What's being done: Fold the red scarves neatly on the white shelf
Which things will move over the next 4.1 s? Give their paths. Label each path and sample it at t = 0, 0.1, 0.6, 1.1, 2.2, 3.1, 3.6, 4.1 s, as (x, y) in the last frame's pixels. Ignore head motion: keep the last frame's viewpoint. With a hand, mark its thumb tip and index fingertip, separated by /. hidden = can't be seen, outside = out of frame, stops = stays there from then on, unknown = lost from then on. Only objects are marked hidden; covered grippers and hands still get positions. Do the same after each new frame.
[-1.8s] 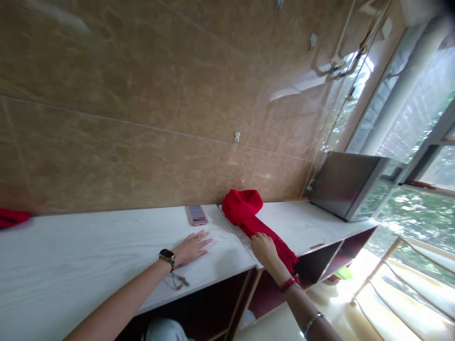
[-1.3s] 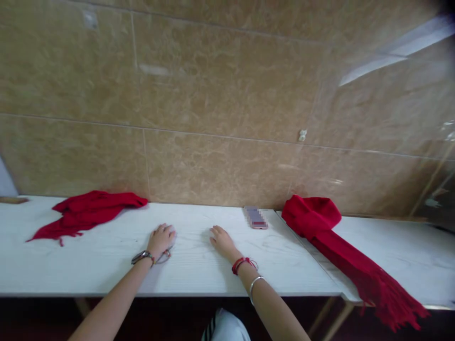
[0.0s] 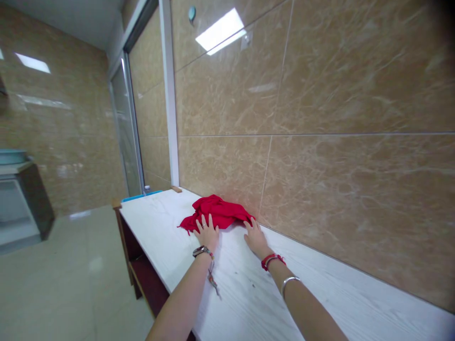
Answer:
red fringed scarf: (217, 211) (216, 210) (257, 230) outside hidden hidden hidden hidden
left hand: (217, 226)/(210, 215) (216, 225)/(210, 213) (228, 223)/(225, 208) (308, 299)/(310, 279) (274, 267)/(272, 255) (248, 221)/(252, 219) (344, 266)/(343, 263) (425, 339)/outside
right hand: (249, 235)/(245, 222) (248, 229)/(245, 218) (380, 260)/(388, 253) unknown

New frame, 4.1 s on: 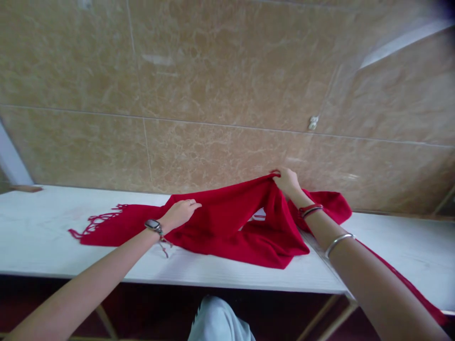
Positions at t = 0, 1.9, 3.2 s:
red fringed scarf: (217, 220) (188, 224) (177, 226)
left hand: (195, 209)/(203, 209) (169, 205)/(172, 199) (224, 233)/(228, 227)
right hand: (272, 180)/(265, 175) (269, 207)/(269, 202) (258, 231)/(252, 232)

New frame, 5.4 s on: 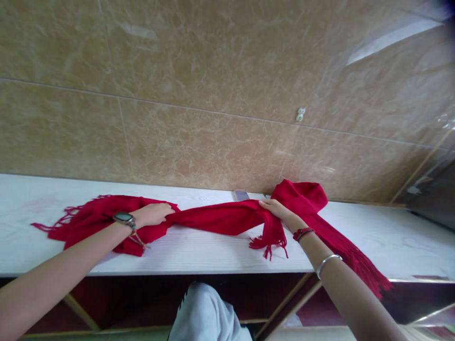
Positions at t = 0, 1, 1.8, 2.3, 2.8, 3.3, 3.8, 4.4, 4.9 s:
red fringed scarf: (179, 218) (162, 212) (176, 239) (179, 240) (186, 224) (187, 211) (193, 236) (198, 218) (187, 222)
left hand: (166, 218)/(175, 215) (188, 222)/(197, 223) (212, 228)/(212, 229) (220, 219)/(228, 220) (170, 186)/(172, 186) (101, 148)/(93, 155) (156, 189)/(154, 191) (186, 237)/(197, 226) (168, 240)/(192, 237)
right hand: (256, 204)/(255, 212) (269, 209)/(263, 205) (258, 208)/(254, 202) (240, 221)/(234, 217) (283, 205)/(281, 206) (301, 184)/(303, 187) (253, 196)/(255, 195) (260, 238)/(253, 230) (276, 260)/(262, 245)

